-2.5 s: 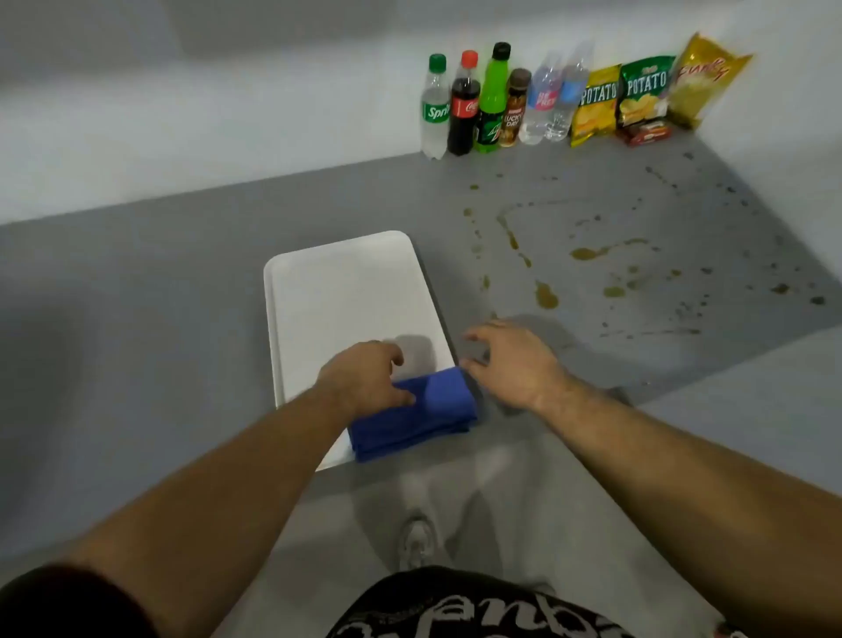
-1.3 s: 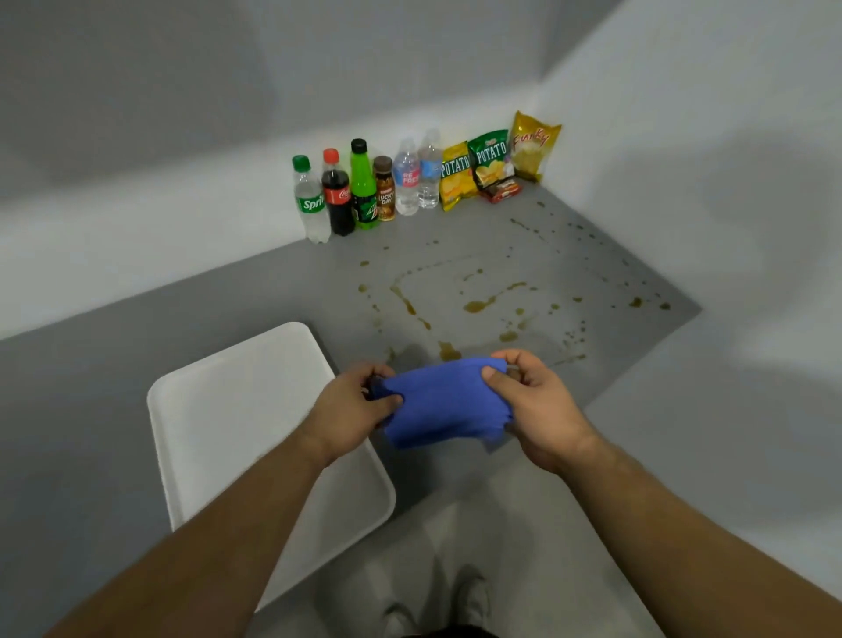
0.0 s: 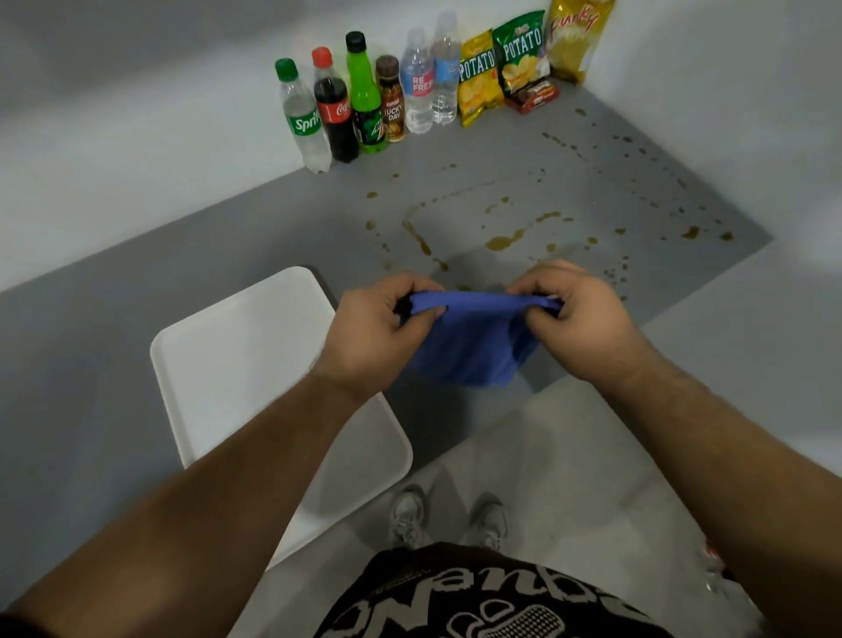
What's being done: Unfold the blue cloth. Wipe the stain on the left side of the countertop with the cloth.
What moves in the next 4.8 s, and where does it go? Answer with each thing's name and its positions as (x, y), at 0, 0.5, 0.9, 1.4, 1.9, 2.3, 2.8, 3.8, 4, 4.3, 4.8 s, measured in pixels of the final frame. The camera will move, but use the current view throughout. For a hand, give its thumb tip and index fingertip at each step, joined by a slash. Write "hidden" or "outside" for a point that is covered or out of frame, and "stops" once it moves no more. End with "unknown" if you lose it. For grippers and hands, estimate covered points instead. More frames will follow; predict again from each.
blue cloth: (476, 335) (457, 378) (454, 380) (455, 358) (456, 358) (460, 317) (430, 293) (419, 288) (439, 273) (424, 257) (401, 238)
left hand: (434, 304)/(442, 300) (468, 415)/(445, 402) (430, 388)/(429, 365) (376, 343)/(373, 330) (360, 330)/(351, 317) (363, 331)/(350, 313) (359, 290)/(353, 267) (359, 288)/(351, 261) (357, 291)/(348, 262) (343, 268)/(333, 250) (333, 270)/(325, 245)
right hand: (535, 313)/(508, 300) (509, 416)/(492, 399) (457, 382)/(459, 354) (409, 371)/(410, 319) (406, 371)/(413, 323) (424, 317)/(432, 280) (388, 297)/(395, 258) (384, 295)/(385, 258) (399, 280)/(410, 240) (386, 260)/(396, 225) (363, 240)/(371, 209)

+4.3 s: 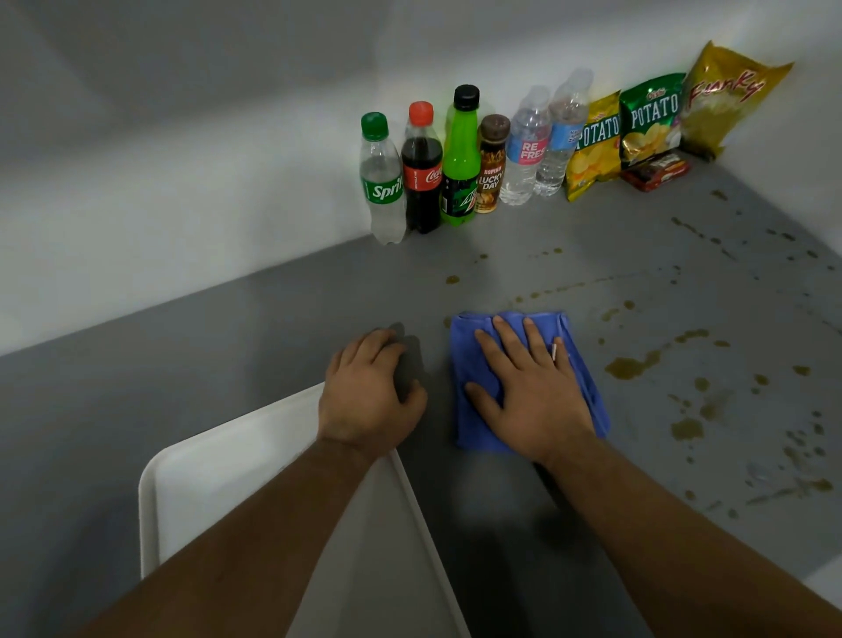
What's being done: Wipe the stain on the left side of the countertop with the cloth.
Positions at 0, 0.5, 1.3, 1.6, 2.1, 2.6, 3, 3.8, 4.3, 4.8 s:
blue cloth: (525, 381) (491, 348) (491, 347) (449, 333) (445, 332) (500, 334) (499, 309) (552, 303) (565, 385) (585, 442)
left hand: (413, 387)/(399, 353) (397, 385)/(388, 344) (375, 309)/(365, 276) (371, 300)/(364, 268) (370, 298)/(367, 263) (372, 300)/(366, 265) (399, 306)/(405, 277) (461, 301)/(459, 265) (460, 308)/(456, 283) (492, 378)/(486, 346)
right hand: (473, 382)/(485, 329) (441, 347)/(452, 301) (441, 345)/(454, 303) (402, 333)/(407, 290) (401, 330)/(405, 289) (460, 332)/(465, 288) (460, 305)/(468, 267) (513, 292)/(522, 258) (523, 375)/(531, 331) (543, 438)/(548, 384)

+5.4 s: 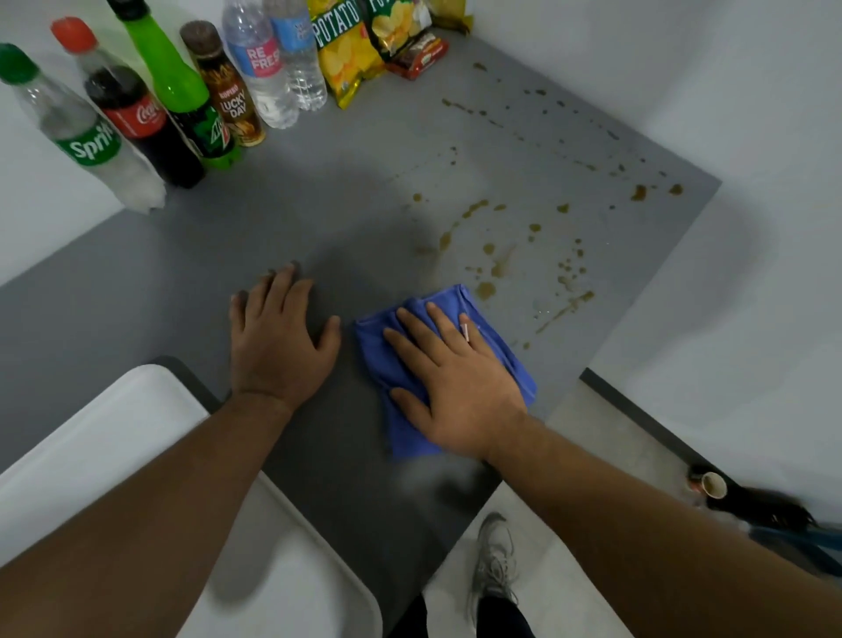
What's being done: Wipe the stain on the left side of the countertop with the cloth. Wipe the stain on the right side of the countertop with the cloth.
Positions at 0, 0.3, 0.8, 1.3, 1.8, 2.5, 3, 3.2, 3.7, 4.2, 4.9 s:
blue cloth: (442, 372) (482, 360) (527, 366) (489, 377) (503, 369) (482, 356) (492, 350) (492, 328) (503, 329) (549, 317) (549, 307)
left hand: (333, 319)/(306, 288) (392, 359)/(372, 322) (392, 362)/(372, 325) (394, 359)/(371, 326) (535, 359)/(502, 321) (544, 367)/(525, 310) (550, 369)/(528, 315) (545, 338)/(519, 286) (543, 340)/(534, 289) (596, 328)/(592, 282) (598, 321)/(582, 267)
right hand: (395, 386)/(396, 328) (440, 368)/(432, 319) (492, 375)/(481, 322) (459, 374)/(446, 330) (662, 238)/(671, 251) (654, 230)/(656, 249) (658, 235)/(661, 247) (668, 233)/(669, 244) (671, 226)/(669, 240) stops

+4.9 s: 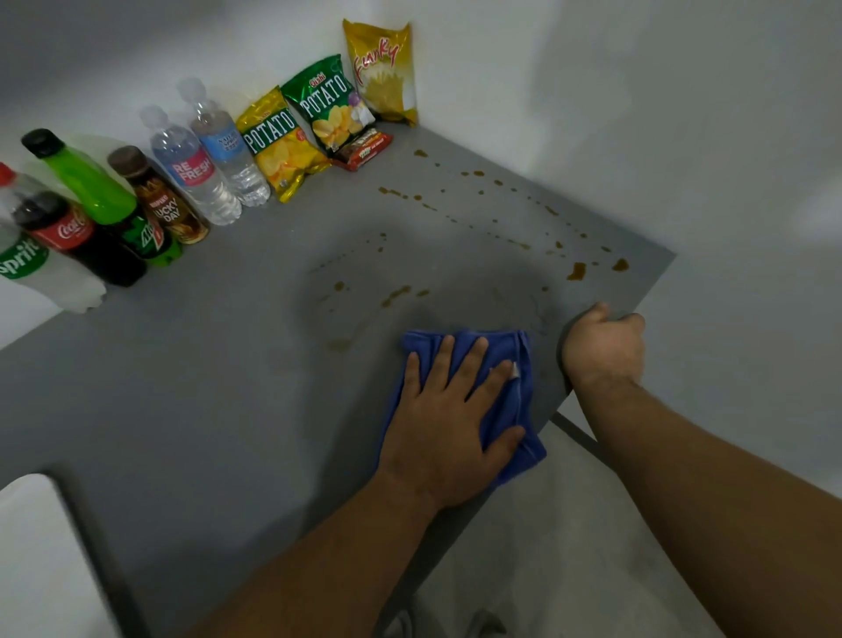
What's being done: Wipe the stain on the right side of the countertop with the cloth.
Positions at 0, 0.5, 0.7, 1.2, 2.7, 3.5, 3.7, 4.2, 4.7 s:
blue cloth: (463, 406) (394, 373) (370, 417) (365, 333) (243, 271) (320, 246) (341, 264) (355, 246) (377, 288)
left hand: (516, 425)/(503, 359) (439, 382)/(427, 326) (411, 430)/(403, 368) (410, 342)/(398, 293) (286, 263)/(264, 232) (354, 247)/(342, 211) (376, 274)/(368, 231) (395, 254)/(387, 216) (341, 285)/(335, 262)
right hand: (609, 307)/(620, 324) (507, 320)/(512, 316) (476, 339)/(483, 337) (468, 341)/(473, 330) (408, 340)/(412, 330) (410, 341)/(411, 328) (411, 339)/(412, 327) (414, 334)/(413, 325) (415, 316)/(412, 302)

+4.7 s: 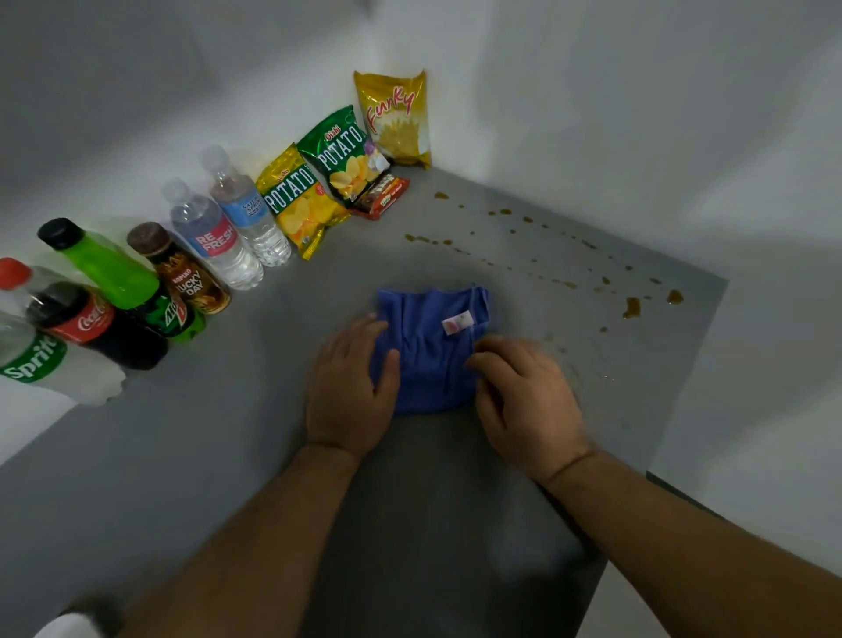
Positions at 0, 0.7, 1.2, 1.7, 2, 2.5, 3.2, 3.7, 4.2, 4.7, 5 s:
blue cloth: (433, 350) (484, 382) (470, 364) (483, 366) (545, 404) (575, 445) (618, 410) (643, 397) (622, 395) (620, 389) (664, 380)
left hand: (394, 350)/(380, 324) (387, 366)/(380, 353) (391, 369)/(385, 358) (396, 379)/(391, 353) (399, 378)/(397, 344) (406, 379)/(400, 347) (525, 390)/(511, 355) (528, 387)/(509, 352) (527, 387)/(507, 353) (524, 392)/(509, 356) (524, 381)/(506, 351)
right hand: (480, 378)/(473, 362) (453, 367)/(461, 329) (423, 355)/(438, 314) (436, 359)/(446, 316) (493, 390)/(508, 338) (523, 438)/(531, 380) (585, 404)/(586, 351) (632, 395)/(616, 345) (595, 391)/(582, 343) (594, 382)/(586, 340) (655, 364)/(663, 325)

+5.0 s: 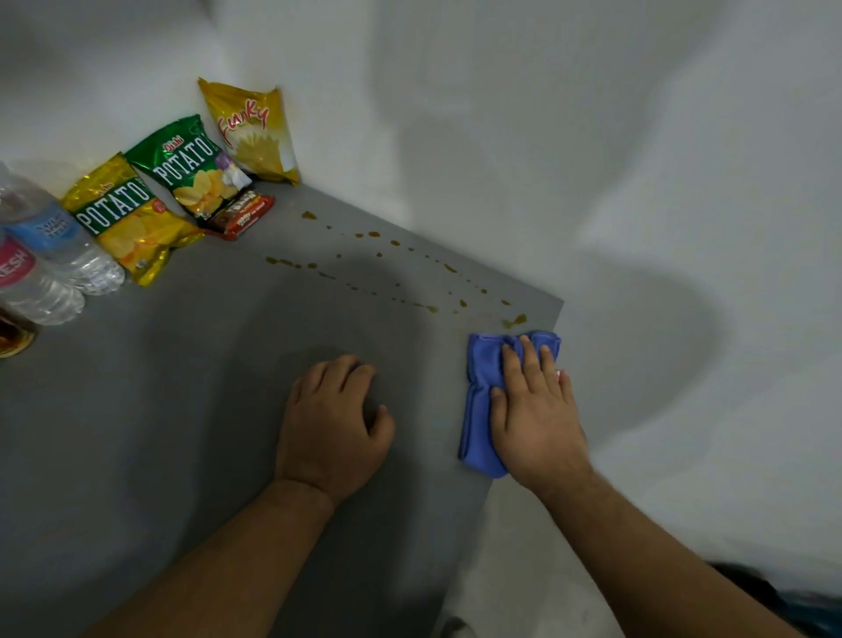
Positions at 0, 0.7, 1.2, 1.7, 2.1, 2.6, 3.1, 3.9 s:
blue cloth: (508, 399) (517, 363) (483, 360) (459, 332) (470, 318) (460, 326) (423, 331) (411, 296)
left hand: (376, 413)/(364, 381) (388, 388)/(374, 357) (385, 380)/(370, 347) (355, 351)/(334, 324) (354, 352)/(336, 325) (353, 352)/(335, 325) (353, 347)/(333, 318) (298, 326)/(281, 302)
right hand: (497, 385)/(509, 346) (497, 358)/(509, 315) (444, 364)/(452, 312) (404, 331)/(416, 287) (418, 315)/(431, 270) (413, 334)/(420, 282) (377, 333)/(383, 287) (368, 302)/(377, 257)

